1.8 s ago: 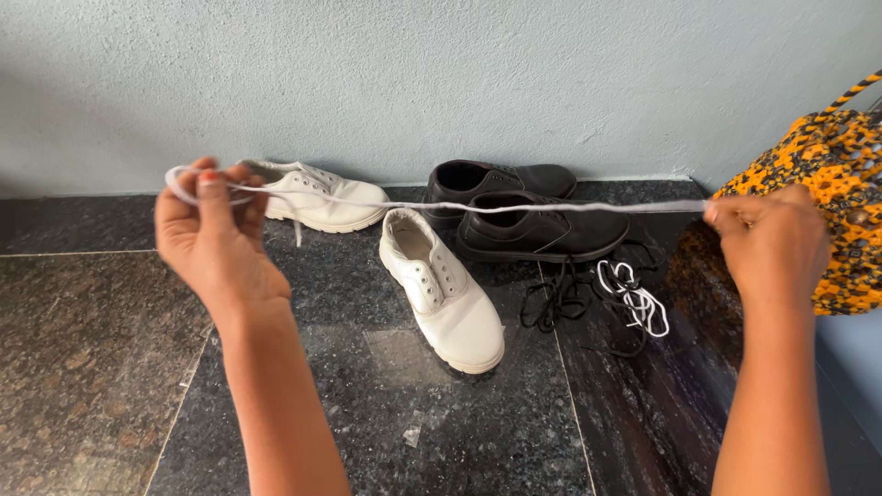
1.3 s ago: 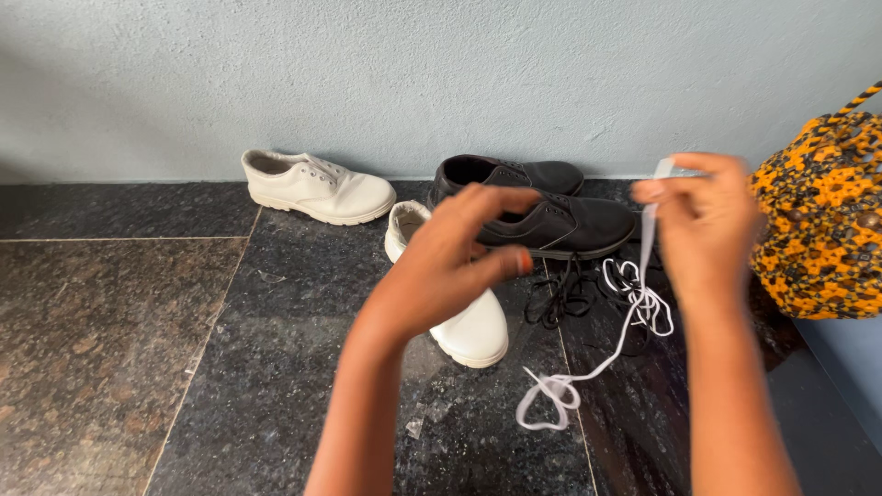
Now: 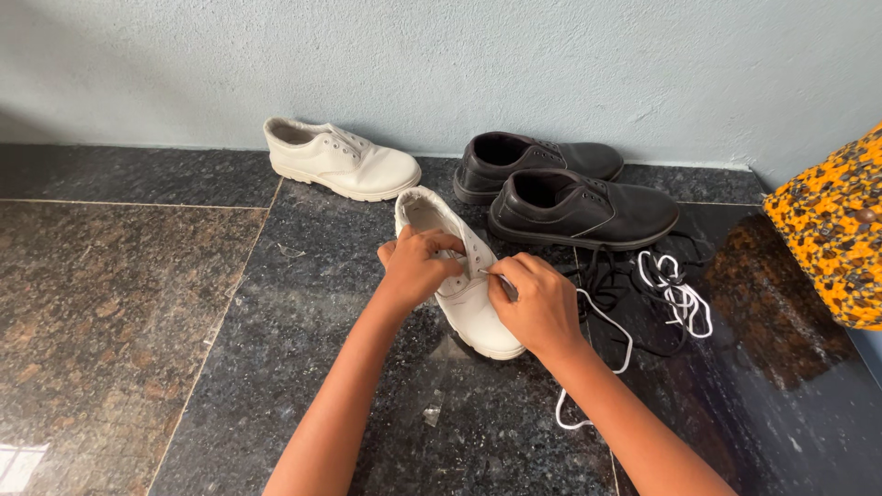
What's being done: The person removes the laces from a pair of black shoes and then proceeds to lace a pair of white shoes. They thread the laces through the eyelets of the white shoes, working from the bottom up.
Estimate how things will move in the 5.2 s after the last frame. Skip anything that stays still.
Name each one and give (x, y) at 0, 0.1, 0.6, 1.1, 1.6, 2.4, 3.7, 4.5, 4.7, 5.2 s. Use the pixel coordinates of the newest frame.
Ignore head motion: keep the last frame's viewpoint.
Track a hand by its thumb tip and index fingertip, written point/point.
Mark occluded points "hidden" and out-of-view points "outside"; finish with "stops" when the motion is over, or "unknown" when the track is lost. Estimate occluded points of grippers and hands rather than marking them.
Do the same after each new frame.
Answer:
white shoe: (464, 278) (463, 279) (463, 282) (460, 285) (455, 287) (447, 279) (433, 284) stops
white shoelace: (628, 344) (627, 345) (628, 344) (626, 343) (623, 342) (484, 279) (571, 329) (552, 307) stops
left hand: (457, 275)/(462, 258) (456, 258)/(465, 254) (465, 271)/(464, 262) (462, 277)/(464, 267) (455, 273)/(456, 266) (333, 198)/(336, 191) (409, 257)/(405, 256) (427, 279)/(433, 272) (429, 280)/(437, 270) (435, 282)/(442, 269)
right hand: (492, 277)/(494, 273) (490, 277)/(494, 275) (488, 279)/(497, 284) (484, 278)/(488, 282) (477, 281)/(485, 277) (476, 281)/(483, 277) (444, 324)/(460, 263) (444, 317)/(453, 257) (449, 309)/(460, 259) (454, 303)/(462, 270)

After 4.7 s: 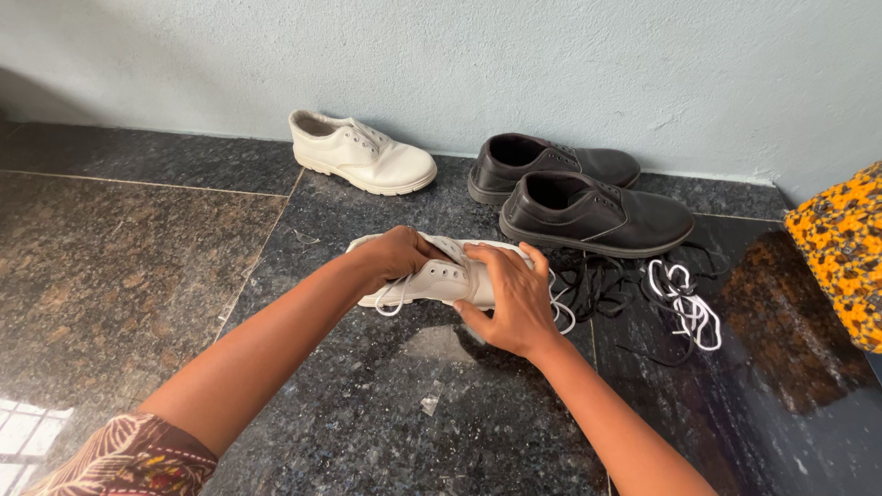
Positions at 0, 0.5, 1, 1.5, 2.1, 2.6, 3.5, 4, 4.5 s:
left hand: (439, 277)/(448, 267) (445, 278)/(453, 266) (441, 280)/(454, 269) (442, 280)/(453, 267) (432, 286)/(452, 270) (469, 273)/(467, 228) (427, 256)/(427, 252) (423, 271)/(429, 265) (429, 281)/(443, 273)
right hand: (456, 304)/(470, 254) (462, 298)/(471, 265) (467, 291)/(474, 269) (466, 291)/(473, 271) (465, 290)/(472, 270) (477, 285)/(489, 265) (472, 285)/(481, 271) (471, 293)/(479, 272) (468, 291)/(477, 267)

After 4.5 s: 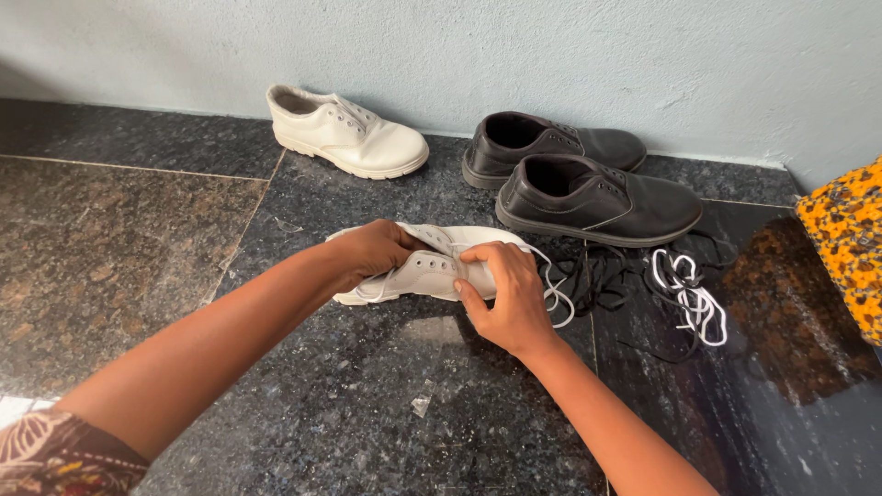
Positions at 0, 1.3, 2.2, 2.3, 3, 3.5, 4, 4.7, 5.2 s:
left hand: (418, 273)/(433, 263) (426, 274)/(436, 264) (428, 269)/(432, 259) (430, 269)/(434, 257) (435, 271)/(443, 269) (436, 259)/(437, 260) (435, 267)/(441, 262) (433, 269)/(437, 263) (440, 256)/(443, 257)

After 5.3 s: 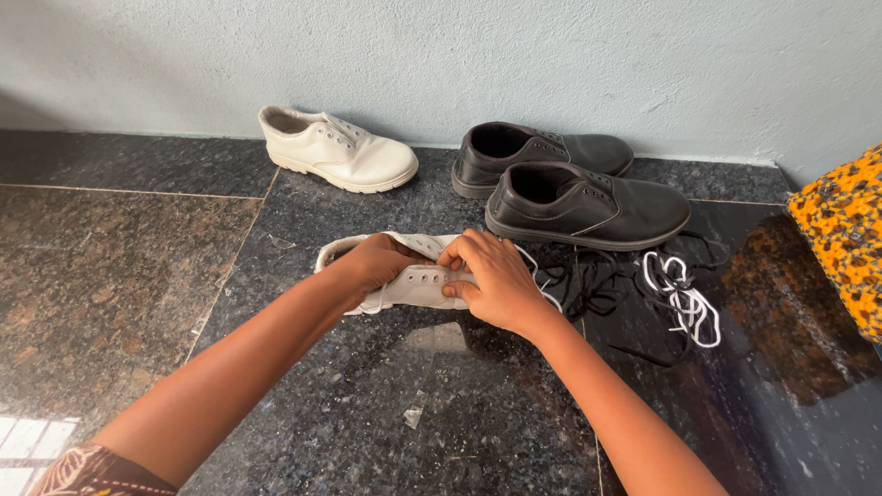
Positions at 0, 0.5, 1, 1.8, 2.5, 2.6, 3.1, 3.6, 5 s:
white shoe: (422, 276) (422, 275) (420, 275) (421, 274) (421, 273) (421, 273) (419, 274) (416, 274) (404, 265)
white shoelace: (542, 287) (542, 286) (540, 287) (540, 286) (540, 286) (540, 286) (541, 286) (524, 261) (490, 242)
left hand: (430, 268)/(431, 268) (415, 289)/(425, 278) (423, 289)/(435, 276) (424, 286)/(430, 276) (428, 285)/(434, 271) (423, 283)/(433, 271) (428, 282)/(436, 273) (425, 296)/(426, 284) (444, 304)/(441, 301)
right hand: (442, 292)/(447, 268) (441, 293)/(446, 270) (440, 292)/(445, 268) (440, 291)/(445, 270) (443, 289)/(448, 268) (443, 288)/(448, 266) (442, 287)/(448, 266) (445, 299)/(445, 280) (468, 287)/(488, 267)

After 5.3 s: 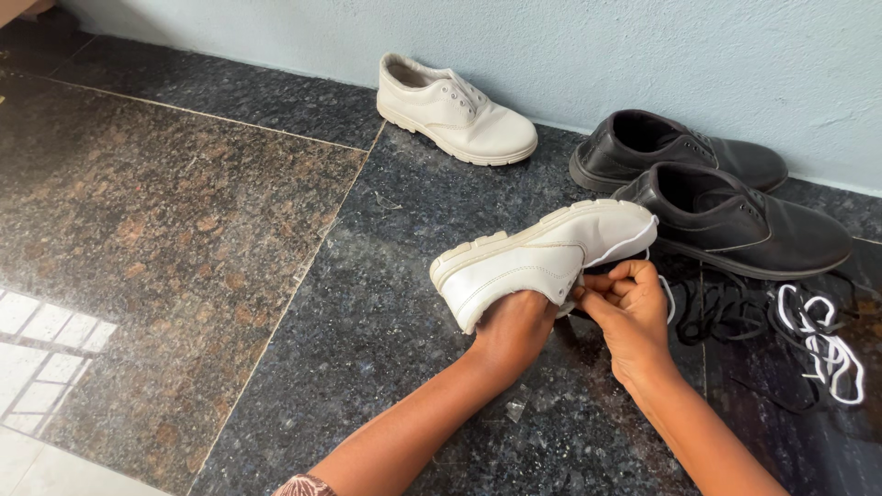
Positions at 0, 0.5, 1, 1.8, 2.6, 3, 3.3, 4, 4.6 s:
white shoe: (543, 256) (547, 252) (568, 244) (495, 213) (495, 213) (495, 213) (495, 213) (495, 213) (513, 223)
white shoelace: (620, 247) (624, 238) (634, 232) (598, 231) (604, 247) (582, 256) (601, 173) (596, 232) (656, 208)
left hand: (556, 296)/(554, 289) (558, 288)/(554, 274) (552, 293)/(544, 268) (472, 220)/(478, 187) (552, 266)/(555, 260) (575, 226)/(580, 220) (596, 182)/(605, 180) (585, 198)/(579, 176) (467, 235)/(484, 192)
right hand: (581, 288)/(608, 274) (577, 282)/(588, 266) (583, 282)/(601, 267) (697, 228)/(681, 225) (623, 297)/(633, 295) (594, 233)/(592, 236) (598, 202)/(594, 203) (636, 201)/(634, 194) (796, 169)/(788, 166)

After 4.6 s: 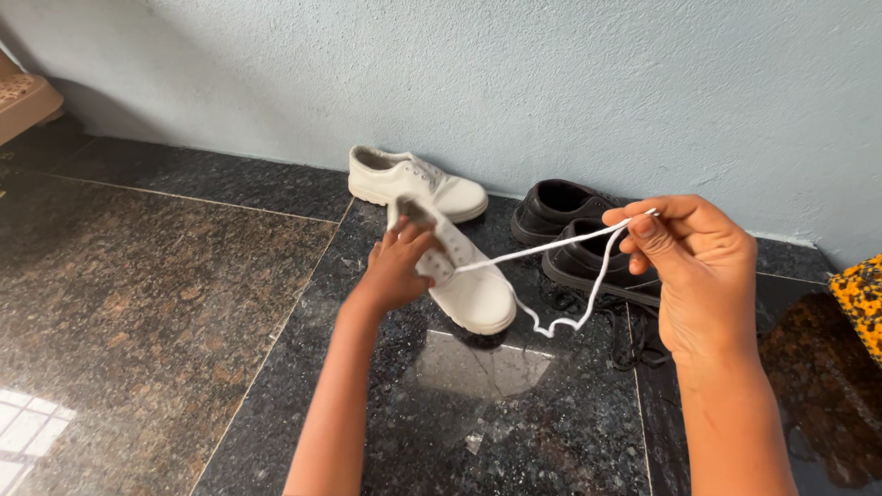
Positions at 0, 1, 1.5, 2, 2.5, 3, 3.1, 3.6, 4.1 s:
white shoe: (456, 270) (496, 275) (501, 277) (506, 280) (506, 276) (502, 281) (500, 282) (492, 285) (487, 281)
white shoelace: (551, 248) (581, 254) (618, 264) (629, 270) (638, 275) (565, 371) (549, 347) (522, 357) (518, 356)
left hand: (426, 286)/(438, 248) (501, 309)/(510, 250) (504, 306)/(512, 251) (501, 298)/(511, 250) (502, 300)/(512, 247) (474, 306)/(486, 226) (464, 302)/(480, 226) (476, 287)/(485, 247) (479, 291)/(489, 254)
right hand: (635, 214)/(632, 212) (706, 206)/(704, 212) (779, 216)/(779, 223) (815, 233)/(801, 236) (832, 255)/(824, 260) (659, 280)/(634, 270) (656, 262)/(629, 258) (509, 269)/(508, 261) (505, 273)/(501, 269)

